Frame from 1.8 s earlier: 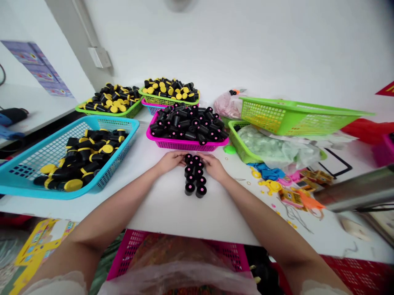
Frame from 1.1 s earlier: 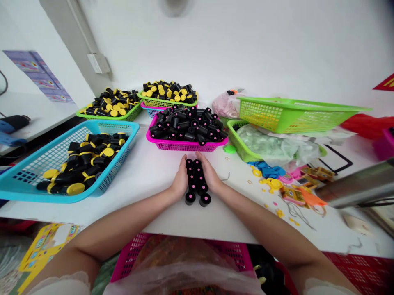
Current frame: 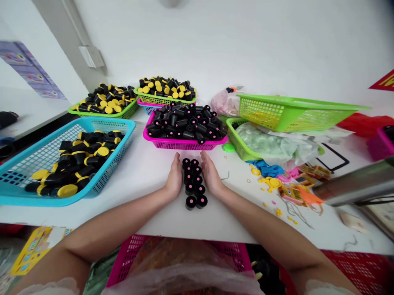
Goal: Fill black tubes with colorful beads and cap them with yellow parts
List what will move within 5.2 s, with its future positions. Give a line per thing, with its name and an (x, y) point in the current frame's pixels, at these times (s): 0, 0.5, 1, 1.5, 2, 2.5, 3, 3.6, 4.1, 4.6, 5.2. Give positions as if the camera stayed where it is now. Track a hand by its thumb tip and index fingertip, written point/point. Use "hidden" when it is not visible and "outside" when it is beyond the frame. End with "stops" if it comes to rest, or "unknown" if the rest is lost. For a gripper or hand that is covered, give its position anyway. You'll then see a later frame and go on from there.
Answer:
group of black tubes with pink dots: (194, 183) (195, 183) (195, 183) (196, 183) (208, 185) (220, 185) (223, 186) (224, 182) stops
short piece of string: (225, 177) (220, 180) (231, 160) (236, 162) (243, 165) (243, 165) (243, 165) hidden hidden hidden hidden
left hand: (176, 157)/(182, 153) (163, 146)/(172, 145) unknown
right hand: (207, 156)/(202, 150) (212, 172)/(215, 171) (229, 160)/(232, 162) (233, 158)/(224, 150) (263, 151)/(255, 142) (269, 150)/(261, 143) (263, 150)/(254, 141) (251, 150)/(239, 146) (251, 149)/(237, 148) (255, 148)/(238, 147) (235, 153)/(223, 157)

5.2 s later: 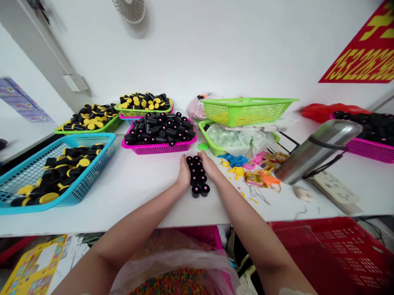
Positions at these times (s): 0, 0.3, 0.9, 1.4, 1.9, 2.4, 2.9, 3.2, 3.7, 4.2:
black tube with pink dot: hidden hidden hidden (165, 127) (161, 174) (159, 186) (175, 193) stops
black tube with pink dot: hidden hidden hidden hidden (172, 178) (174, 193) (185, 191) stops
black tube with pink dot: hidden hidden hidden hidden (157, 187) (152, 197) (168, 195) (156, 180) (163, 178) (158, 171)
black tube with pink dot: hidden hidden hidden hidden hidden hidden hidden hidden (181, 133) (176, 167)
left hand: (181, 157)/(185, 154) (182, 164)/(188, 158) (178, 147)/(179, 131) (167, 130)/(169, 129) (168, 182)/(173, 176) (165, 195)/(166, 187) (178, 200)/(183, 186) (164, 191)/(164, 174) (170, 186)/(169, 179) (166, 171)/(170, 171)
right hand: (201, 149)/(194, 154) (200, 147)/(196, 155) (201, 148)/(195, 150) (200, 149)/(195, 152) (202, 155)/(196, 157) (171, 198)/(169, 189) (183, 195)/(182, 188) (183, 194)/(185, 180) (181, 137)/(179, 131) (180, 168)/(178, 167)

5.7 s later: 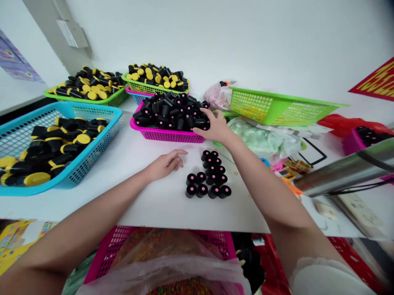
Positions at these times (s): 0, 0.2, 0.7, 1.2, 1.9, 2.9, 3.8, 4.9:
black tube with pink dot: (202, 123) (200, 122) (202, 121) (198, 123) (187, 135) (198, 159) (192, 169) (192, 169)
black tube with pink dot: hidden hidden hidden hidden hidden (190, 167) (187, 210) (189, 158)
left hand: (178, 160)/(185, 154) (176, 165)/(186, 166) (176, 168)/(188, 172) (176, 168)/(188, 172) (182, 155)/(173, 135) (189, 171)/(192, 158) (184, 164)/(192, 152) (185, 161)/(195, 151)
right hand: (195, 130)/(201, 111) (191, 131)/(195, 118) (197, 125)/(196, 116) (195, 126)/(195, 115) (185, 142)/(182, 131) (201, 168)/(193, 158) (195, 155)/(193, 149) (198, 154)/(198, 161)

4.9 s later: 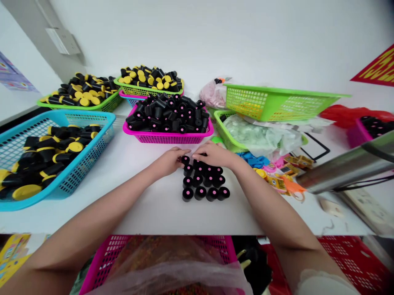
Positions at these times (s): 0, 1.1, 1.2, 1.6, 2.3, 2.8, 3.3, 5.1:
black tube with pink dot: hidden (180, 128) (183, 132) (185, 146) (187, 153) (187, 153) (187, 153) hidden
black tube with pink dot: hidden (197, 126) (198, 128) (196, 146) (195, 153) (195, 153) (195, 153) hidden
black tube with pink dot: hidden hidden hidden hidden hidden hidden (156, 95) (177, 167)
left hand: (181, 163)/(191, 152) (179, 135)/(181, 122) (182, 135)/(184, 126) (184, 150)/(188, 142) (168, 126)/(158, 109) (168, 127)/(166, 111) (158, 118)/(167, 109) (175, 170)/(179, 166)
right hand: (194, 156)/(194, 162) (189, 130)/(188, 129) (192, 132)/(190, 129) (193, 151)/(192, 145) (199, 127)/(202, 133) (191, 136)/(192, 141) (186, 135)/(187, 142) unknown

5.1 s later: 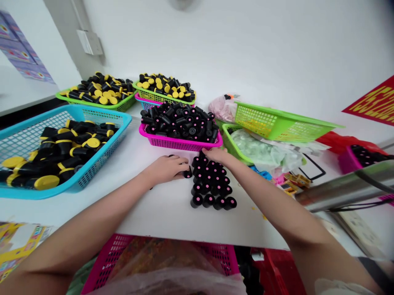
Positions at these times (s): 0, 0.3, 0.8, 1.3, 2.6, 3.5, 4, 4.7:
black tube with pink dot: (187, 173) (183, 170) (178, 158) (165, 165) (181, 160) stops
black tube with pink dot: hidden (203, 150) (194, 157) hidden (189, 161) stops
black tube with pink dot: (151, 187) (151, 187) (151, 187) (151, 187) (149, 180) (174, 174) (180, 181) (180, 181)
black tube with pink dot: hidden hidden hidden hidden (177, 131) (190, 173) (189, 179) (189, 179)
left hand: (185, 175)/(188, 171) (184, 173)/(188, 167) (181, 161)/(181, 155) (174, 155)/(174, 159) (145, 194)/(157, 175) (178, 179)/(178, 177) (172, 145)/(163, 144) (155, 129)/(160, 118)

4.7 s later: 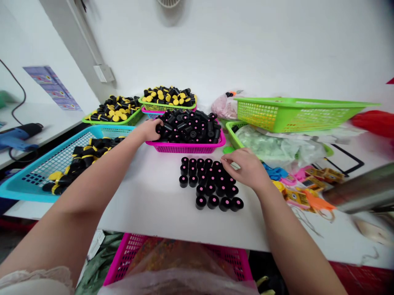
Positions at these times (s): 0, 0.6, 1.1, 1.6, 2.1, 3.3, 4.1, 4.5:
black tube with pink dot: hidden hidden (167, 168) (164, 179) (189, 192) (196, 201) hidden hidden
black tube with pink dot: hidden hidden (161, 180) (158, 194) (174, 192) (186, 195) (187, 199) (188, 201)
black tube with pink dot: (159, 128) (147, 116) (146, 177) (149, 188) (163, 190) (156, 202) (170, 216) (175, 204)
left hand: (159, 137)/(163, 126) (156, 125)/(156, 113) (159, 169)/(171, 159) (158, 182)/(172, 168) (168, 188)/(180, 171) (162, 207)/(166, 192) (172, 187)/(171, 194) (170, 205)/(171, 187)
right hand: (224, 161)/(223, 162) (224, 161)/(223, 161) (174, 174)/(162, 164) (168, 181)/(160, 178) (190, 194)/(189, 187) (189, 206)/(174, 192) (169, 222)/(168, 209) (177, 214)/(175, 194)

